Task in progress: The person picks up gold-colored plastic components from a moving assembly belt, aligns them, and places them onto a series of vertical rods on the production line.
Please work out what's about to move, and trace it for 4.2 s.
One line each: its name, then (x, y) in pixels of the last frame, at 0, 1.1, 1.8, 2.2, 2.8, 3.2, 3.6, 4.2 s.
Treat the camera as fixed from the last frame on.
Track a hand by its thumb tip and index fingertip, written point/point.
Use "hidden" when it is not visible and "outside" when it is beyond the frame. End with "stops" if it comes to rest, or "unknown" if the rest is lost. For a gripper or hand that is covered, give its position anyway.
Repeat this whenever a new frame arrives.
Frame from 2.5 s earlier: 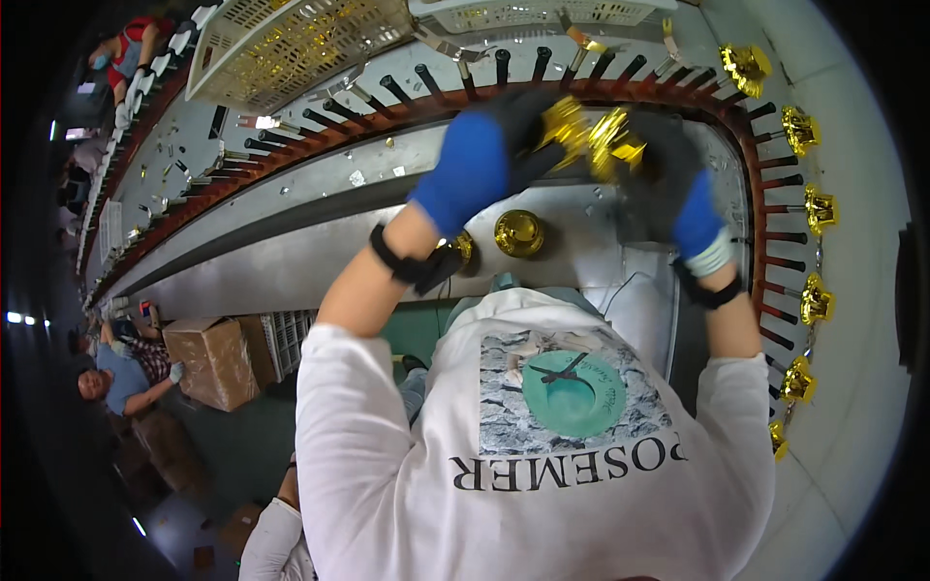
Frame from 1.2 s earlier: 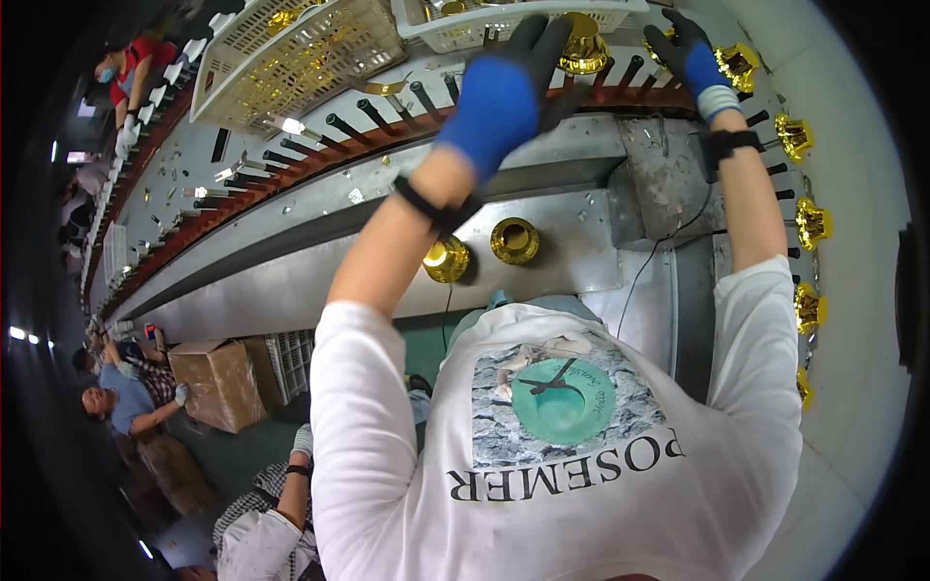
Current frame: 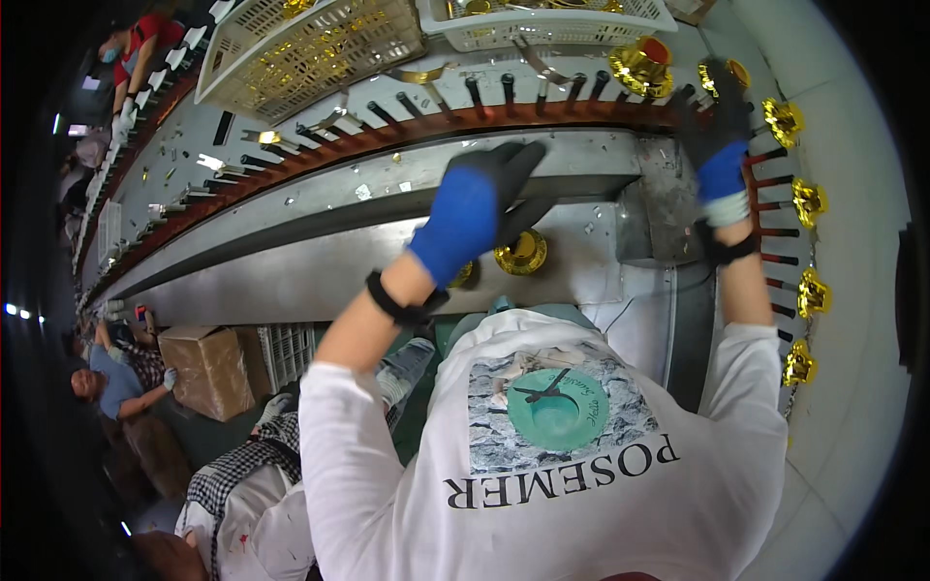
gold plastic cup: (641, 67) (382, 287) (379, 277) (310, 299) (291, 289) hidden hidden hidden
gold plastic cup: (722, 76) (448, 276) (421, 268) (353, 280) (354, 266) stops
gold plastic cup: (782, 121) (782, 121) (782, 121) (782, 121) (782, 121) (436, 87) (455, 261) (440, 282)
gold plastic cup: (808, 202) (808, 202) (808, 202) (808, 202) (808, 202) (508, 84) (516, 250) (509, 276)
left hand: (551, 192)/(545, 142) (398, 286)/(370, 251) (394, 291)/(378, 264) (329, 298)/(322, 286) (372, 211)/(343, 177) (448, 76)/(430, 53) (459, 253)/(446, 236) (511, 121)/(480, 64)
right hand: (678, 95)/(703, 72) (456, 281)/(455, 227) (423, 288)/(420, 253) (360, 298)/(361, 253) (483, 142)/(479, 100) (507, 72)/(508, 39) (505, 244)/(506, 213) (601, 79)/(617, 37)

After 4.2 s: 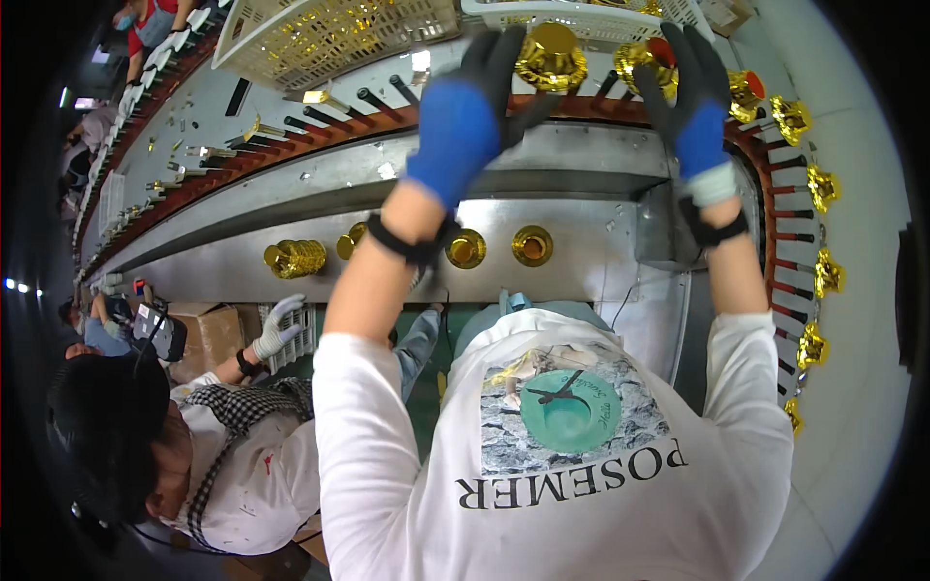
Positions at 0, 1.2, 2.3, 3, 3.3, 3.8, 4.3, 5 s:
gold plastic cup: (743, 94) (743, 94) (457, 229) (449, 248) (449, 248) hidden hidden hidden
gold plastic cup: (789, 119) (789, 119) (496, 218) (500, 229) (500, 229) hidden hidden hidden
gold plastic cup: (821, 189) (821, 189) (821, 189) (529, 172) (431, 187) (445, 228) hidden hidden
gold plastic cup: (827, 273) (827, 273) (827, 273) (619, 70) (511, 167) (465, 234) (465, 234) hidden
gold plastic cup: hidden (713, 90) (713, 90) (713, 90) (713, 90) (713, 90) (525, 66) (458, 243)
gold plastic cup: hidden (763, 137) (763, 137) (763, 137) (763, 137) (763, 137) (609, 61) (492, 234)
left hand: (541, 99)/(514, 43) (560, 114)/(545, 63) (464, 230)/(444, 213) (559, 46)/(534, 21) (450, 184)/(434, 159) (467, 225)/(440, 191) (563, 38)/(540, 15) (467, 243)/(444, 214)
right hand: (626, 67)/(644, 30) (644, 56)/(670, 31) (495, 222)/(494, 207) (613, 46)/(629, 24) (526, 170)/(530, 140) (515, 203)/(519, 161) (620, 44)/(634, 16) (497, 234)/(494, 209)

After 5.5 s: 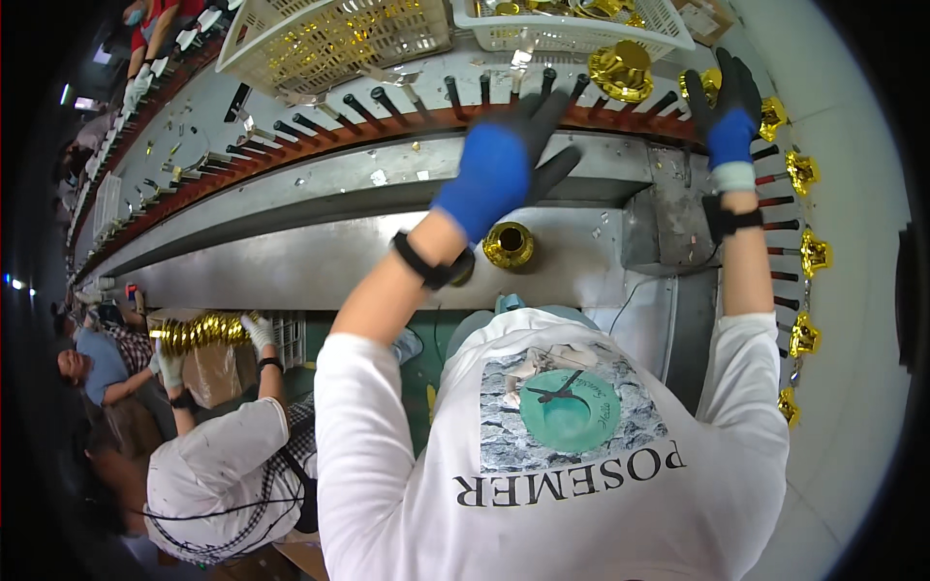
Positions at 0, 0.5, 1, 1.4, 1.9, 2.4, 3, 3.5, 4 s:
gold plastic cup: (620, 71) (575, 102) (460, 254) (471, 253) (471, 253) hidden hidden hidden hidden
gold plastic cup: (703, 90) (625, 102) (506, 240) (526, 235) (526, 235) hidden hidden hidden hidden
gold plastic cup: (769, 118) (769, 118) (769, 118) (769, 118) (557, 116) (473, 253) hidden hidden hidden
gold plastic cup: (801, 170) (801, 170) (801, 170) (801, 170) (623, 140) (527, 241) (526, 243) hidden hidden
gold plastic cup: (814, 253) (814, 253) (814, 253) (814, 253) (814, 253) (814, 253) (660, 76) (465, 234) (309, 263)
gold plastic cup: (802, 333) (802, 333) (802, 333) (802, 333) (802, 333) (802, 333) (703, 104) (543, 235) (535, 245)
left hand: (575, 150)/(563, 93) (574, 123)/(561, 76) (461, 247)/(439, 216) (611, 122)/(601, 70) (559, 129)/(541, 90) (470, 255)/(450, 221) (658, 86)/(648, 53) (466, 235)/(453, 203) (458, 271)/(410, 252)
right hand: (684, 76)/(710, 54) (624, 112)/(636, 79) (510, 243)/(511, 208) (702, 70)/(724, 55) (614, 153)/(623, 113) (530, 241)/(531, 204) (692, 79)/(702, 63) (551, 234)/(547, 194) (541, 265)/(552, 207)

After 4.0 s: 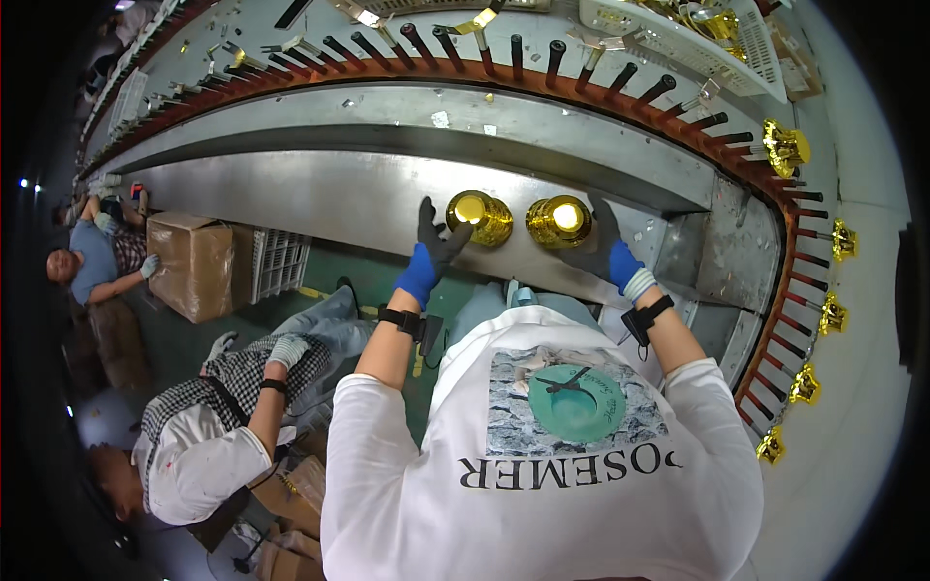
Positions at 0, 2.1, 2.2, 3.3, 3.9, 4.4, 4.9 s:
gold plastic cup: (785, 148) (502, 81) (491, 170) hidden hidden hidden hidden
gold plastic cup: (843, 240) (685, 112) (606, 159) (532, 213) hidden hidden hidden
gold plastic cup: (831, 315) (831, 315) (831, 315) (675, 96) (463, 207) (464, 212) (466, 219)
gold plastic cup: (804, 385) (804, 385) (804, 385) (733, 119) (518, 201) stops
gold plastic cup: hidden (845, 237) (845, 237) (845, 237) (845, 237) (845, 237) (677, 89)
gold plastic cup: hidden (818, 325) (818, 325) (818, 325) (818, 325) (818, 325) (734, 136)
left hand: (475, 224)/(431, 192) (511, 80)/(500, 41) (491, 173)/(480, 133) (703, 83)/(691, 48) (469, 206)/(458, 187) (530, 190)/(527, 148) (684, 108)/(684, 71)
right hand: (559, 243)/(588, 190) (682, 117)/(694, 94) (606, 174)/(616, 143) (740, 96)/(748, 80) (520, 206)/(522, 181) (665, 155)/(688, 121) (735, 125)/(752, 105)

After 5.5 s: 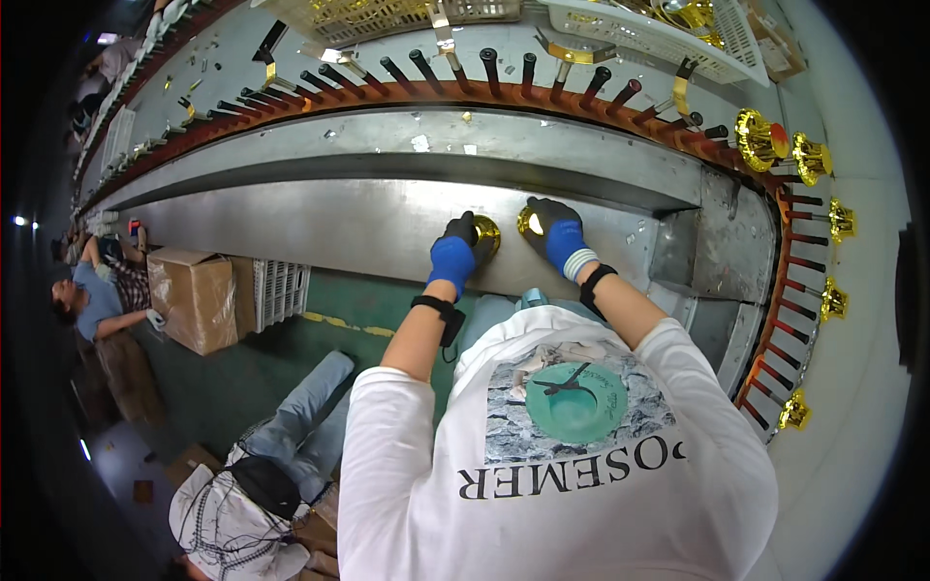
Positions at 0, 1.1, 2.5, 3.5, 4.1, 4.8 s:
gold plastic cup: (484, 234) (501, 242) hidden hidden hidden hidden
gold plastic cup: (532, 224) (566, 233) hidden hidden hidden hidden
gold plastic cup: (760, 139) (655, 85) (520, 237) hidden hidden hidden
gold plastic cup: (809, 158) (720, 111) (593, 232) hidden hidden hidden
gold plastic cup: (841, 221) (841, 221) (763, 111) (521, 224) hidden hidden
gold plastic cup: (833, 301) (833, 301) (756, 113) (581, 223) (589, 234) hidden
gold plastic cup: hidden (836, 308) (836, 308) (836, 308) (731, 88) (498, 228)
gold plastic cup: hidden (800, 409) (800, 409) (800, 409) (794, 150) (569, 228)
left hand: (490, 238)/(470, 212) (670, 105)/(670, 69) (704, 89)/(698, 36) (507, 224)/(489, 184) (738, 101)/(730, 55) (496, 225)/(481, 198)
right hand: (527, 222)/(530, 194) (721, 103)/(740, 84) (743, 97)/(764, 79) (587, 224)/(594, 186) (782, 123)/(800, 116) (554, 228)/(556, 193)

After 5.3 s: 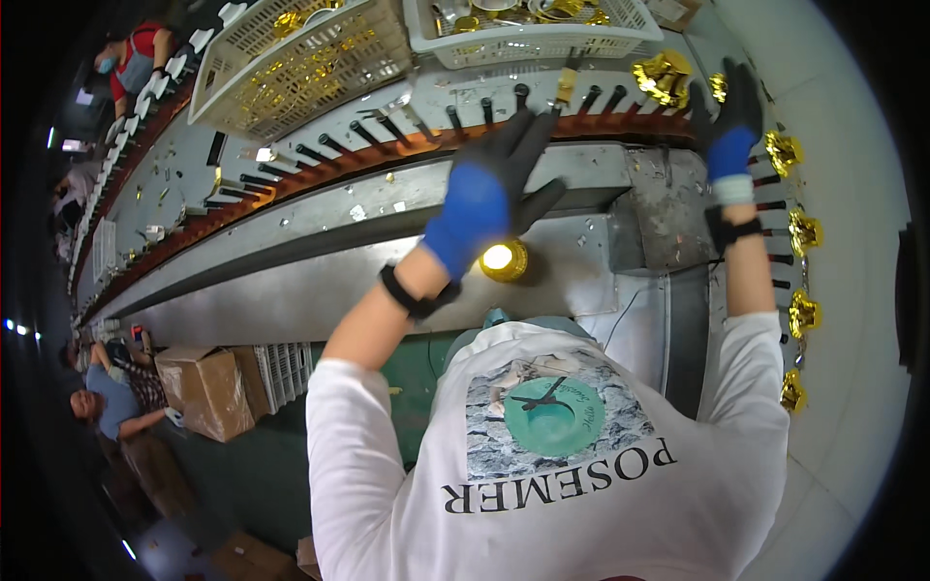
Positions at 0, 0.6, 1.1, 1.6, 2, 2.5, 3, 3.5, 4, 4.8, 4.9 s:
gold plastic cup: (663, 77) (622, 89) (417, 274) (437, 275) (449, 283) (449, 283) hidden hidden hidden hidden hidden
gold plastic cup: (722, 90) (683, 91) (499, 263) (505, 258) (505, 258) (505, 258) (505, 258) (505, 258) hidden hidden hidden
gold plastic cup: (782, 153) (782, 153) (782, 153) (782, 153) (782, 153) (585, 92) (422, 253) (382, 295) (418, 277) (403, 268) (403, 268)
gold plastic cup: (804, 232) (804, 232) (804, 232) (804, 232) (804, 232) (639, 110) outside hidden hidden hidden hidden
gold plastic cup: (804, 314) (804, 314) (804, 314) (804, 314) (804, 314) (804, 314) (804, 314) (599, 99) (476, 265) (490, 256) (490, 256)
gold plastic cup: hidden (791, 325) (791, 325) (791, 325) (791, 325) (791, 325) (791, 325) (791, 325) (791, 325) (791, 325) (513, 83)
left hand: (557, 184)/(547, 119) (629, 91)/(612, 64) (423, 265)/(404, 231) (449, 271)/(419, 228) (655, 121)/(645, 61) (593, 111)/(585, 66) (433, 260)/(405, 224) (389, 297)/(362, 274) (422, 266)/(399, 242) (444, 320)/(438, 303) (449, 319)/(442, 301)
right hand: (688, 82)/(718, 62) (683, 76)/(692, 59) (503, 266)/(495, 236) (517, 246)/(515, 202) (698, 74)/(719, 50) (642, 123)/(655, 76) unknown

